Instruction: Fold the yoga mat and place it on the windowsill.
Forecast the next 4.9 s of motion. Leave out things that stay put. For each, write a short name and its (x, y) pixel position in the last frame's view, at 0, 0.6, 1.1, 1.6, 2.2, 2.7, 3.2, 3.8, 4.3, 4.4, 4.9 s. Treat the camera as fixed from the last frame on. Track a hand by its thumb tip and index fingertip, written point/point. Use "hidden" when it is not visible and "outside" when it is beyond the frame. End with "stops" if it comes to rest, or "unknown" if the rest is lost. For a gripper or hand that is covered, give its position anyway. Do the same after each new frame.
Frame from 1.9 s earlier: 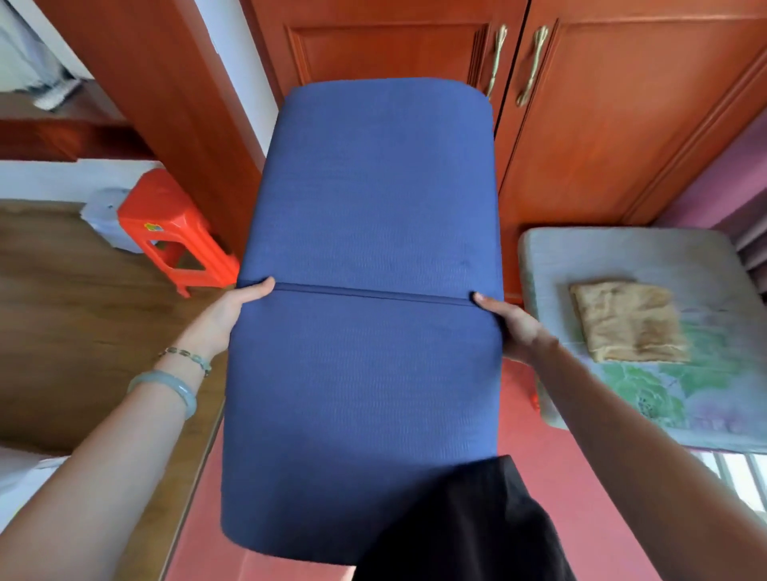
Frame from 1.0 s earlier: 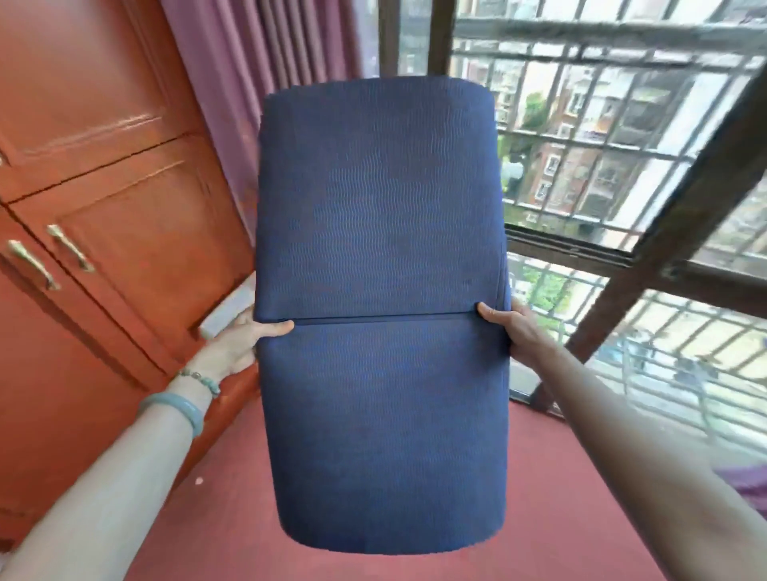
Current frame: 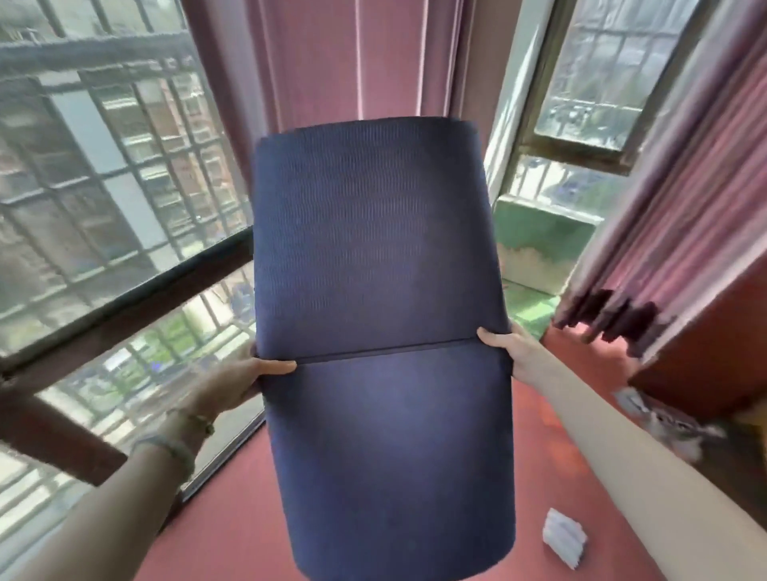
folded blue yoga mat: (385, 349) (476, 260) (534, 233) (551, 219) (558, 236) (548, 267) (531, 302) (522, 314) stops
left hand: (299, 374)/(303, 350) (415, 247)/(422, 245) (488, 219)/(490, 218) (511, 205)/(514, 205) (527, 222)/(522, 225) (520, 255)/(517, 253) (508, 290)/(505, 287) (500, 301)/(499, 297) (510, 309)/(508, 304) (509, 312)/(506, 307) (519, 288)/(518, 280)
right hand: (470, 333)/(470, 320) (541, 268)/(554, 266) (590, 247)/(595, 244) (600, 230)/(605, 230) (597, 246)/(600, 246) (582, 278)/(585, 280) (562, 313)/(566, 314) (550, 324)/(553, 327) (538, 320)/(545, 311) (537, 321)/(544, 313) (547, 293)/(553, 287)

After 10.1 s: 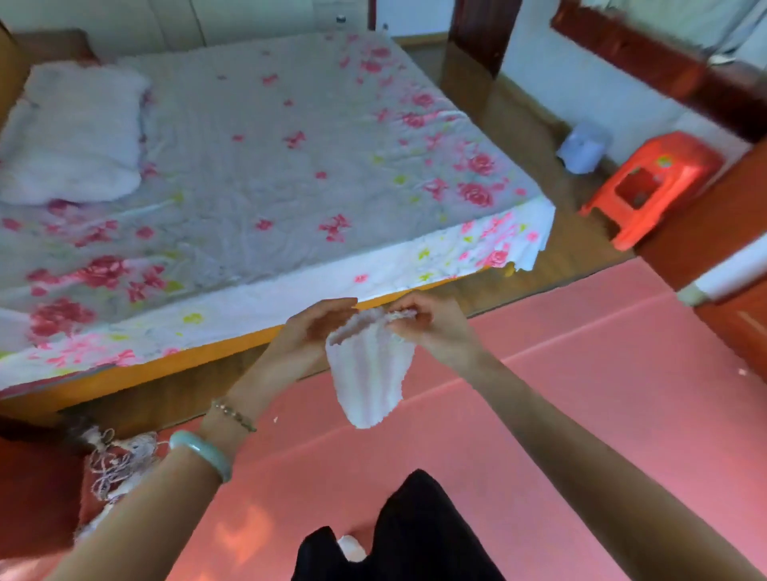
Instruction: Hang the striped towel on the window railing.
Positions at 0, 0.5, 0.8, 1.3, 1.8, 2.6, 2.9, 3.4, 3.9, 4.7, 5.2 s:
small striped towel: (369, 365) (699, 402) outside outside outside outside hidden outside outside outside outside
left hand: (354, 328)/(364, 305) (707, 347)/(700, 344) outside outside outside outside unknown
right hand: (390, 328)/(391, 319) outside outside outside unknown

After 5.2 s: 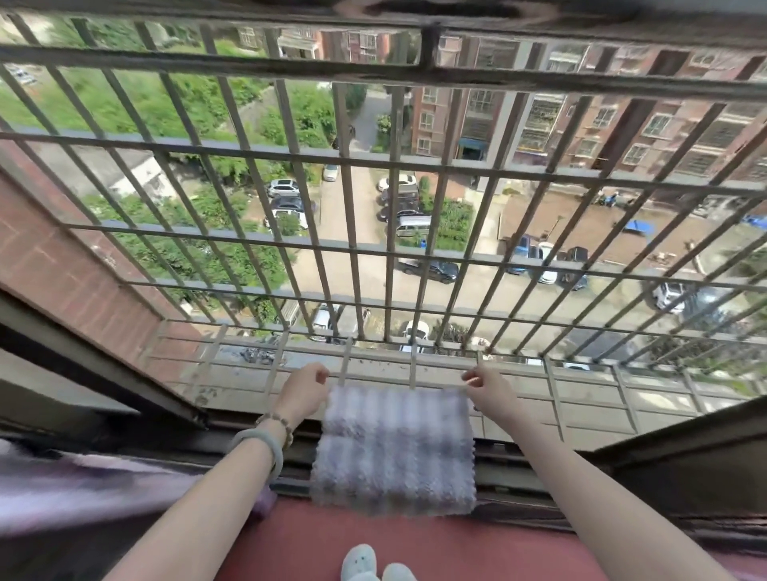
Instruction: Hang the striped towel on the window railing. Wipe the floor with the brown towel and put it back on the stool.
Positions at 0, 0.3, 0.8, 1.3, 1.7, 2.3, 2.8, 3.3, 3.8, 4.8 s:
small striped towel: (395, 449) (395, 466) (396, 456) (407, 451) stops
left hand: (329, 383)/(331, 378) (372, 443)/(364, 403) (362, 490)/(370, 430) (349, 490)/(324, 420) outside/(260, 500) outside outside outside outside outside
right hand: (465, 388)/(461, 383) (428, 437)/(429, 409) (421, 479)/(423, 436) (431, 484)/(433, 412) (416, 564)/(448, 478) outside outside outside outside outside

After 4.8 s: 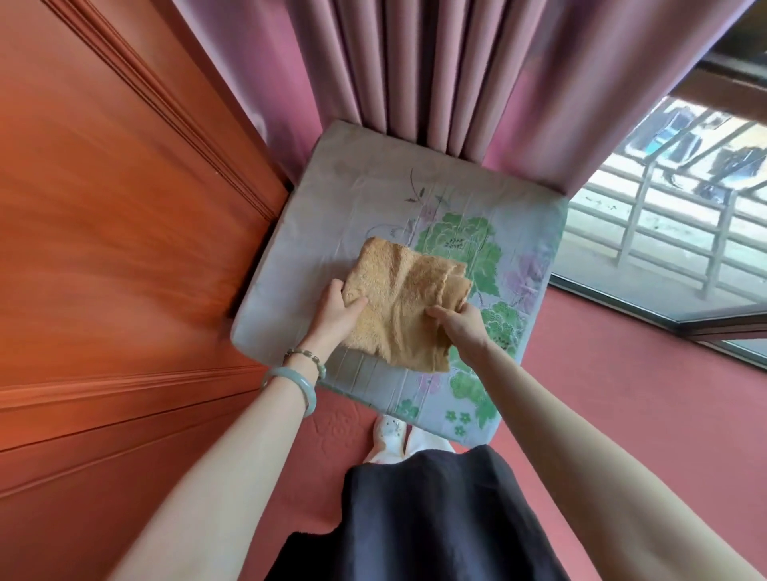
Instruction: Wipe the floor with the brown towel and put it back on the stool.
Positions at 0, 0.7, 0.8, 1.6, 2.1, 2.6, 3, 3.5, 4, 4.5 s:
brown towel: (403, 304) (633, 405) (693, 481) outside hidden hidden hidden hidden outside outside
left hand: (367, 298)/(354, 295) (620, 483)/(608, 394) (661, 573)/(675, 485) outside outside outside outside outside outside outside
right hand: (428, 312)/(434, 308) (607, 409)/(594, 373) (670, 487)/(650, 429) outside unknown

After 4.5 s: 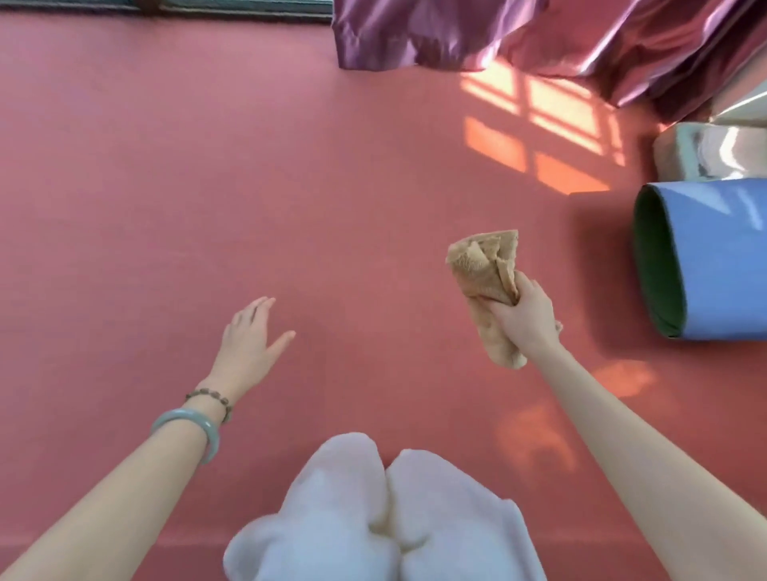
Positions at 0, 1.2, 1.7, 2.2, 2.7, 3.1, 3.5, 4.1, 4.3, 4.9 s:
brown towel: (493, 294) (461, 251) (343, 274) (437, 216) (272, 296) (449, 255) (408, 304) (464, 317) (518, 318) (402, 318)
left hand: (286, 332)/(269, 299) (308, 319)/(299, 293) (308, 320)/(298, 294) (309, 319)/(299, 291) (303, 319)/(292, 305) (308, 320)/(298, 293) (308, 320)/(298, 294) (306, 326)/(295, 299) (305, 325)/(293, 300) (305, 348)/(291, 320)
right hand: (488, 301)/(500, 296) (465, 250)/(468, 244) (346, 278)/(343, 269) (438, 216)/(446, 204) (282, 301)/(275, 296) (457, 254)/(455, 243) (415, 309)/(411, 297) (469, 319)/(470, 306) (523, 319)/(530, 311) (403, 320)/(401, 309)

